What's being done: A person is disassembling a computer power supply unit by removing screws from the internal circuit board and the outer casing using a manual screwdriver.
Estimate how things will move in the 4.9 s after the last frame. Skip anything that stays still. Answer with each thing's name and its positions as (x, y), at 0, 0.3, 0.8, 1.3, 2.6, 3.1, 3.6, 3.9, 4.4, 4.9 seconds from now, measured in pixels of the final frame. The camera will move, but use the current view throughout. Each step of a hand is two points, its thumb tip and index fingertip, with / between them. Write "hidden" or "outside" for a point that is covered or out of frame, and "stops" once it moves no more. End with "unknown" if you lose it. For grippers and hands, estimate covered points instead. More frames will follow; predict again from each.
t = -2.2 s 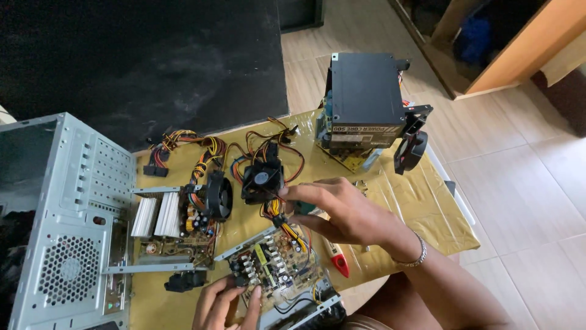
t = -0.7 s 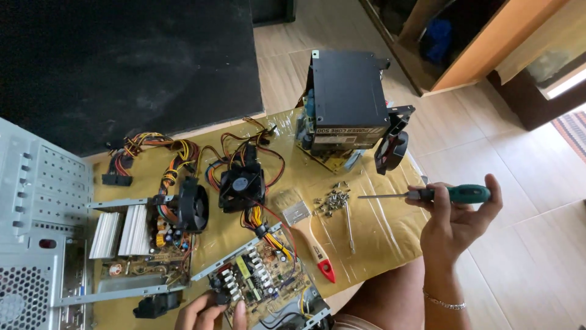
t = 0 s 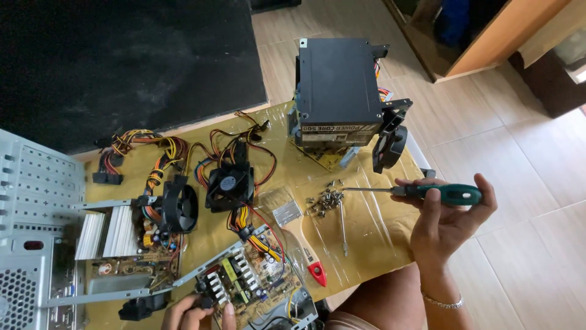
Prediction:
green-handled screwdriver: (418, 192) (409, 189) (403, 188) (401, 193) (415, 198) (422, 202) (425, 203) (423, 203) (471, 259) (389, 299)
open power supply unit with yellow transformers: (252, 288) (249, 288) (245, 285) (243, 286) outside stops
small metal screw: hidden hidden hidden hidden hidden hidden hidden hidden (306, 269) outside
left hand: (227, 303)/(214, 312) (229, 303)/(215, 310) (231, 304)/(216, 310) (229, 303)/(217, 311) (227, 327)/(215, 305) (335, 223)/(333, 191) (329, 204)/(337, 196) (341, 211)/(337, 200) (298, 284)/(306, 264) outside/(220, 322)
right hand: (435, 189)/(473, 179) (424, 186)/(462, 177) (417, 187)/(458, 179) (415, 192)/(455, 181) (431, 197)/(473, 186) (439, 200)/(481, 186) (442, 201)/(483, 186) (440, 201)/(483, 185) (504, 262)/(547, 238) (430, 317)/(432, 275)

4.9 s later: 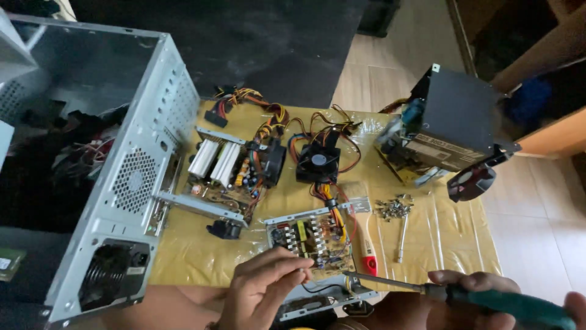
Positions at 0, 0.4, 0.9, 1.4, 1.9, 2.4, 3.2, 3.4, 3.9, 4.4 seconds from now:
green-handled screwdriver: (462, 295) (425, 300) (419, 303) (414, 298) (356, 292) (344, 301) (341, 305) (335, 302) (345, 294) (335, 292)
open power supply unit with yellow transformers: (313, 252) (313, 252) (313, 252) (313, 252) (304, 265) (292, 268) (285, 274) stops
small metal screw: (311, 267) (307, 277) (308, 283) (301, 285) (269, 290) hidden hidden hidden hidden hidden
left hand: (299, 273)/(313, 262) (303, 278)/(315, 264) (306, 289)/(315, 266) (292, 298)/(282, 261) (275, 297)/(285, 309) (269, 303)/outside (267, 308)/outside (268, 307)/outside (266, 307)/outside (263, 307)/outside
right hand: (508, 315)/(510, 285) (450, 312)/(495, 286) (441, 311)/(498, 298) (439, 305)/(488, 288) (363, 295)/(412, 276) (353, 301)/(408, 288) (410, 283)/(380, 264) (380, 311)/(409, 273) (395, 309)/(418, 255) (381, 291)/(389, 243)

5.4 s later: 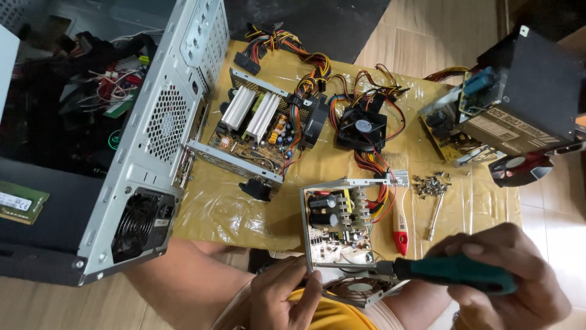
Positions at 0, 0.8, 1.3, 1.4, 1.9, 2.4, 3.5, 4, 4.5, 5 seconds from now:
green-handled screwdriver: (418, 269) (414, 276) (413, 288) (410, 278) (413, 285) (417, 275) (418, 274) (417, 275) (417, 275) (407, 273)
left hand: (316, 271)/(311, 290) (308, 278)/(313, 272) (310, 279)/(310, 285) (310, 280)/(313, 278) (310, 280)/(307, 292) (311, 280)/(315, 270) (314, 280)/(319, 269) (312, 279)/(316, 272) (313, 279)/(318, 267) (311, 277)/(314, 282)
right hand: (459, 290)/(467, 256) (429, 295)/(435, 260) (421, 296)/(417, 271) (417, 294)/(421, 268) (414, 296)/(423, 277) (420, 291)/(424, 259) (409, 294)/(433, 273) (412, 292)/(434, 279) (416, 296)/(419, 272) (407, 296)/(425, 277)

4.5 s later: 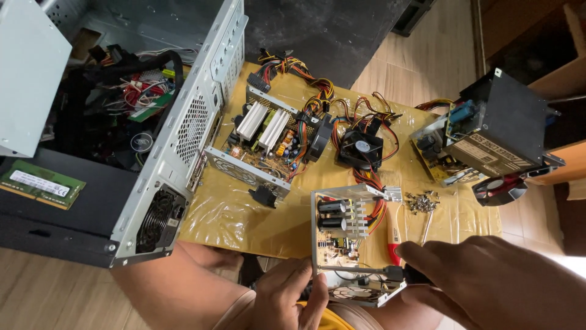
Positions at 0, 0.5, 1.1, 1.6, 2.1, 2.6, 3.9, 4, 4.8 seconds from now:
green-handled screwdriver: (412, 275) (402, 272) (570, 244) (514, 253) (503, 245) (501, 246) (500, 245) (501, 245) (501, 253)
open power supply unit with yellow transformers: (346, 243) (346, 242) (324, 251) (339, 245) (352, 241) (365, 237) (362, 238) (362, 238) (376, 232)
left hand: (320, 272)/(323, 262) (318, 270)/(320, 276) (292, 282)/(288, 293) (319, 272)/(308, 294) (316, 240)/(311, 244) (330, 223)/(325, 232) (328, 225)/(323, 229) (328, 226)/(324, 229) (397, 252)/(402, 246)
right hand: (411, 293)/(413, 273) (403, 292)/(418, 276) (565, 260)/outside (538, 264)/(543, 261) (532, 255)/(531, 256) (526, 249)/(536, 258) (525, 252)/(536, 260) (526, 252)/(535, 260) (532, 264)/(528, 263)

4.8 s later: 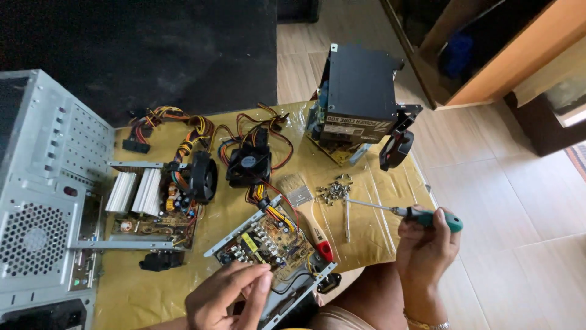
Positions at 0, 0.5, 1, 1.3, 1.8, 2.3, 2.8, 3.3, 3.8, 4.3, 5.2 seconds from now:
green-handled screwdriver: (412, 214) (395, 266) (380, 271) (397, 284) (388, 293) (379, 289) (373, 276) (349, 285) (355, 288) (371, 298) (311, 283)
open power supply unit with yellow transformers: (273, 254) (273, 254) (273, 254) (273, 254) (273, 254) (273, 254) (273, 254) (273, 270) (283, 258) (271, 268) (261, 292)
small metal screw: (346, 200) (298, 277) (281, 282) (274, 290) (275, 291) (274, 293) (283, 275) (259, 292) (262, 289) (259, 295) hidden
left hand: (266, 277)/(267, 269) (304, 285)/(301, 267) (281, 286)/(283, 275) (268, 297)/(275, 282) (270, 299)/(274, 280) (272, 303)/(274, 283) (216, 280)/(200, 259) (212, 267)/(217, 262) (237, 267)/(229, 243) (223, 270)/(216, 249) (219, 297)/(198, 278)
right hand: (439, 214)/(437, 214) (430, 263)/(432, 248) (416, 269)/(419, 254) (440, 286)/(442, 267) (432, 295)/(434, 276) (419, 284)/(416, 273) (407, 273)/(404, 264) (377, 278)/(384, 271) (386, 284)/(392, 275) (411, 300)/(421, 285) (333, 277)/(361, 261)

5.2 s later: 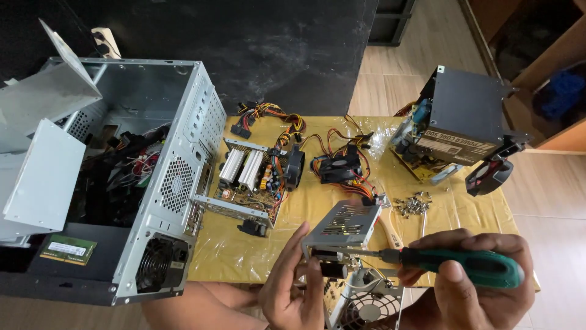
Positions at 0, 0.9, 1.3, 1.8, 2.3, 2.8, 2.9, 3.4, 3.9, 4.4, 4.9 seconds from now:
green-handled screwdriver: (417, 258) (435, 281) (446, 293) (451, 305) (451, 297) (453, 309) (454, 303) (448, 297) stops
open power supply unit with yellow transformers: (351, 266) (364, 271) (363, 273) (373, 274) (371, 272) (373, 273) (374, 274) (372, 279) (374, 281) (373, 277) (370, 276)
left hand: (312, 261)/(301, 239) (325, 270)/(312, 245) (338, 279)/(314, 254) (343, 287)/(328, 258) (343, 286)/(327, 257) (343, 288)/(325, 256) (337, 289)/(325, 256) (339, 289)/(322, 258) (342, 293)/(325, 258) (340, 287)/(325, 256) (340, 288)/(324, 256)
right hand: (446, 252)/(467, 250) (444, 311)/(470, 277) (461, 323)/(465, 283) (462, 328)/(458, 285) (455, 326)/(458, 289) (449, 329)/(459, 295) (450, 319)/(464, 295) (445, 307)/(464, 287) (454, 325)/(451, 276) (459, 314)/(452, 281) (456, 312)/(456, 283)

